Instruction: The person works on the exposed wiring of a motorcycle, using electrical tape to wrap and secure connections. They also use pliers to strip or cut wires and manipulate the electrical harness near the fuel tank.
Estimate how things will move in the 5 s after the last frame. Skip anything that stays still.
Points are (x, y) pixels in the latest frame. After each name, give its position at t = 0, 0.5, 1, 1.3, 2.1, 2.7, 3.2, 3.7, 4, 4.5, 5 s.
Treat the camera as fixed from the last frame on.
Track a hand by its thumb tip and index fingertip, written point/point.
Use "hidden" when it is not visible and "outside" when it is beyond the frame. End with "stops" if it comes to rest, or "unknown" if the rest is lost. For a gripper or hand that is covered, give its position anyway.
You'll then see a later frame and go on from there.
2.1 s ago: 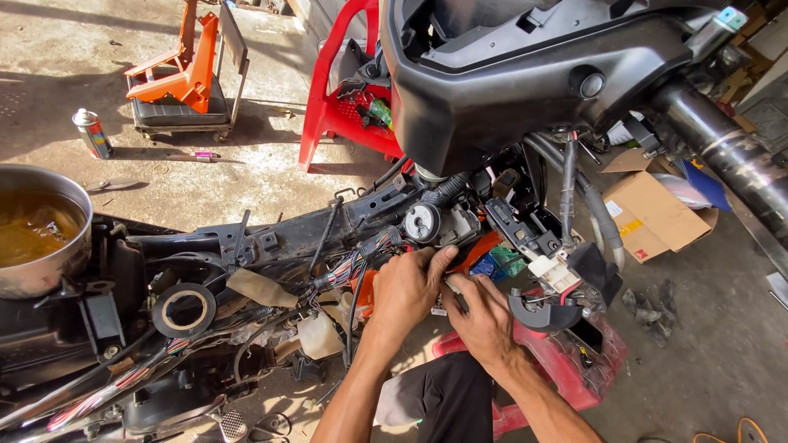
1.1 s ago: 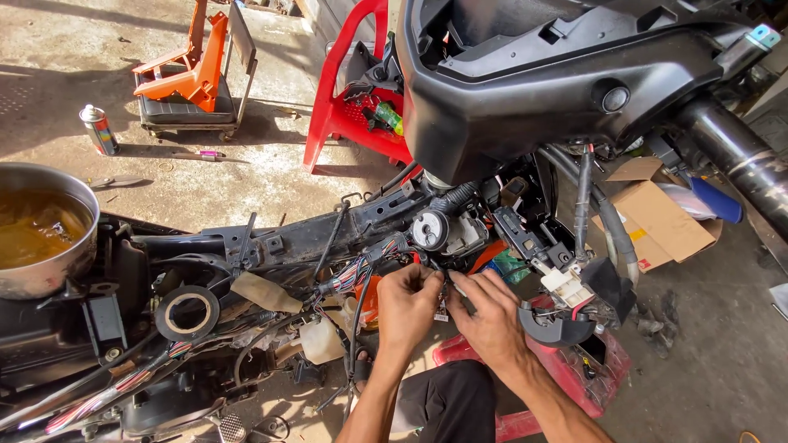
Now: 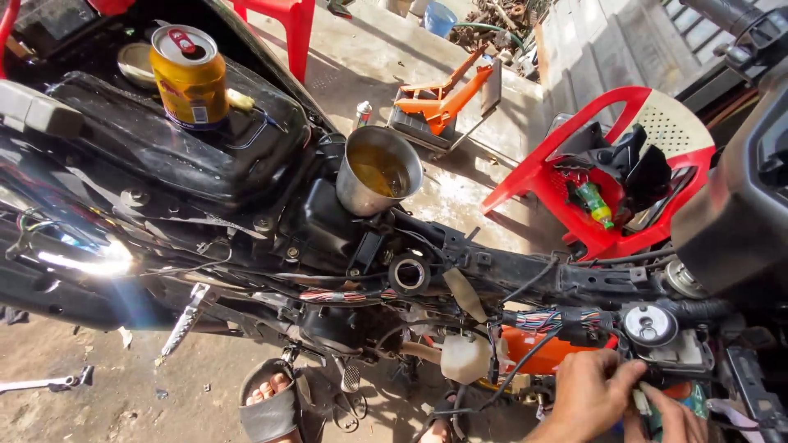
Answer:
black electrical tape roll: (409, 273) (412, 272) (614, 422) (634, 408) (630, 402) (620, 403) (649, 394) (631, 410) (657, 412) (626, 405) (641, 408)
wiring harness branch with connectors: (640, 391) (634, 376) (649, 392) (652, 389) (645, 385) (638, 390) (658, 409) (653, 395) (644, 385) (655, 398) (662, 392)
left hand: (642, 364)/(621, 386) (444, 300)/(430, 272) (610, 438)/(613, 431) (642, 415)/(644, 411) (625, 410)/(634, 397) (613, 423)/(628, 402) (681, 365)/(687, 351) (642, 426)/(633, 400) (658, 431)/(664, 410) (632, 433)/(632, 388) (664, 423)/(646, 420)
right hand: (633, 392)/(648, 389) (642, 396)/(642, 382) (663, 413)/(666, 403) (663, 414)/(662, 412) (663, 403)/(655, 394) (636, 413)/(643, 397) (643, 416)/(674, 397) (664, 414)/(661, 400) (662, 436)/(657, 406) (657, 420)/(666, 410) (675, 416)/(677, 402)

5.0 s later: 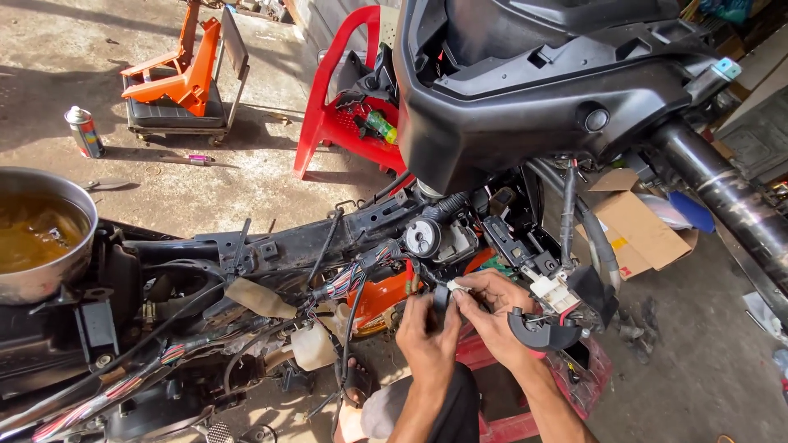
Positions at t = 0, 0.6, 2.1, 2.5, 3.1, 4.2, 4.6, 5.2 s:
black electrical tape roll: (440, 299) hidden hidden (475, 304) (469, 280) (450, 301) (466, 286) (458, 298)
left hand: (454, 302)/(444, 308) (510, 285)/(502, 275) (436, 293)/(451, 274) (429, 285)/(448, 277) (430, 294)/(427, 298) (444, 289)/(452, 277) (422, 295)/(431, 297) (445, 292)/(458, 275)
right hand: (456, 294)/(455, 281) (452, 308)/(453, 316) (462, 300)/(461, 294) (466, 303)/(452, 295) (461, 274)/(459, 288) (437, 320)/(432, 321) (473, 319)/(453, 292) (459, 337)/(455, 293)

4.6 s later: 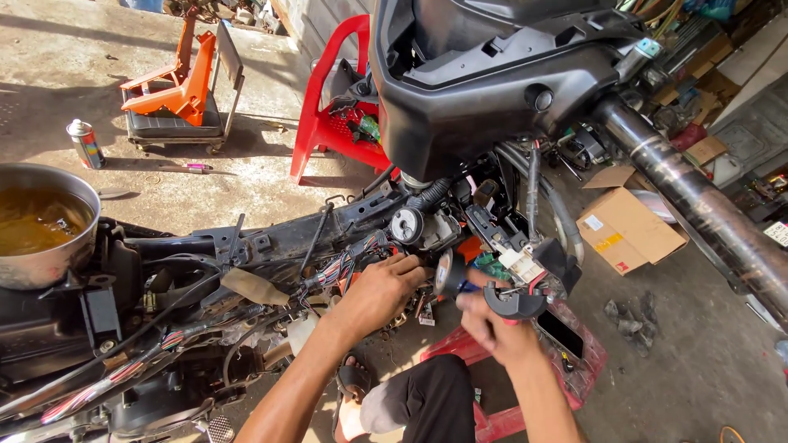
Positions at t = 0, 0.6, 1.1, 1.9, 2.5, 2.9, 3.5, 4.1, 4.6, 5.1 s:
black electrical tape roll: (449, 272) (440, 281) (429, 295) (441, 280) (436, 288) (444, 288) (454, 288) (409, 410) (398, 369) (435, 367)
wiring harness branch with connectors: (426, 266) (434, 271) (431, 275) (435, 273) (446, 275) (450, 281) (460, 274) (460, 253) (448, 255) (424, 276)
left hand: (408, 283)/(418, 284) (428, 275)/(440, 260) (428, 280)/(436, 267) (428, 278)/(436, 272) (433, 281)/(431, 272) (431, 272)/(432, 271) (440, 284)/(437, 279) (427, 258)/(455, 235) (448, 276)/(432, 250) (428, 393)/(428, 361)
right hand: (456, 302)/(438, 279) (446, 322)/(443, 282) (418, 316)/(420, 327) (465, 266)/(464, 306) (441, 289)/(441, 257) (437, 297)/(426, 279) (446, 298)/(446, 302) (407, 410)/(388, 403) (403, 363)/(394, 349) (433, 388)/(462, 332)

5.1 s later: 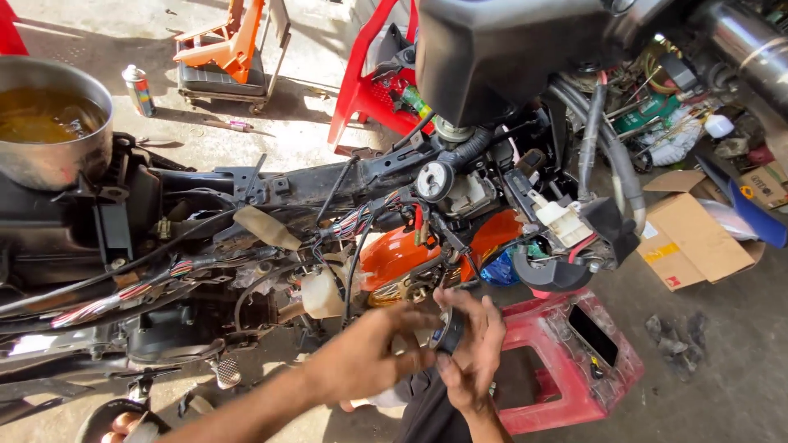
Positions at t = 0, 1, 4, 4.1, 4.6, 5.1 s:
black electrical tape roll: (449, 332) (369, 372) hidden hidden hidden hidden
short strip of black tape: hidden hidden hidden hidden (410, 306) (431, 285)
left hand: (437, 357)/(443, 326) (384, 400)/(373, 400) outside (33, 271)/outside (407, 324)/(410, 303) (419, 300)/(415, 294)
right hand: (445, 354)/(485, 298) (388, 376)/(399, 380) unknown

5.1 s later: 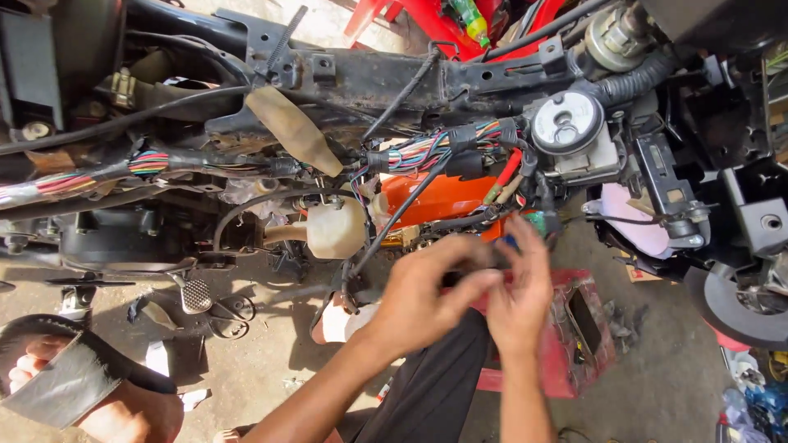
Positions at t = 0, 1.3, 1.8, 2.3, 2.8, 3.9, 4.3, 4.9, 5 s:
short strip of black tape: (495, 257) (512, 209) (503, 189) (508, 196) (509, 192) (504, 207) (522, 221) (519, 210) (514, 208)
left hand: (492, 280)/(484, 269) (505, 216)/(509, 187) (497, 197)/(505, 188) (502, 205)/(499, 197) (495, 198)/(492, 198) (494, 207)/(493, 208) (516, 227)/(504, 216) (507, 218)/(503, 204) (504, 219)/(506, 204)
right hand: (500, 264)/(525, 227) (538, 204)/(555, 199) (546, 216)/(536, 220) (520, 232)/(527, 224) (525, 208)/(544, 194) (521, 220)/(558, 191) (583, 213)/(566, 185) (571, 214)/(574, 197) (578, 214)/(577, 200)

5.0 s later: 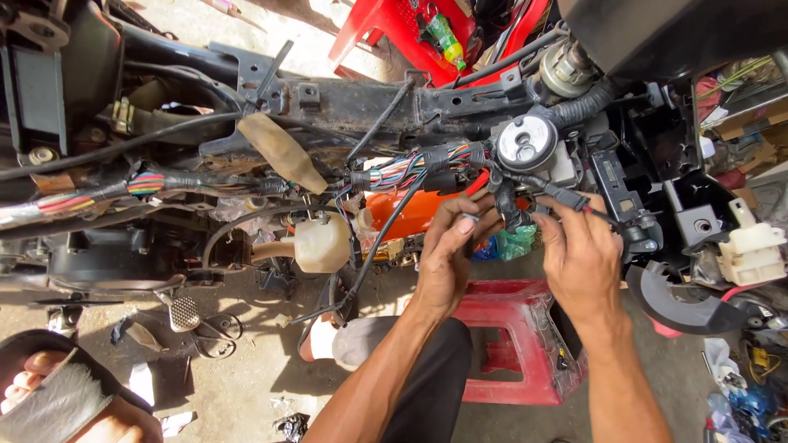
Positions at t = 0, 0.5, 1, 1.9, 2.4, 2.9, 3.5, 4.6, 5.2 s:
short strip of black tape: (483, 210) hidden hidden hidden hidden hidden (480, 226) hidden (493, 211)
left hand: (474, 219)/(476, 207) (503, 211)/(496, 206) (501, 209)/(501, 209) (499, 203)/(501, 213) (500, 200)/(497, 225) (496, 210)/(489, 222) (476, 229)/(471, 236) (527, 202)/(519, 211) (485, 215)/(479, 215)
right hand: (540, 214)/(540, 202) (509, 220)/(524, 205) (522, 215)/(522, 203) (523, 216)/(536, 211) (525, 216)/(519, 206) (525, 204)/(546, 205) (524, 206)/(540, 197) (497, 220)/(526, 208) (510, 225)/(503, 217)

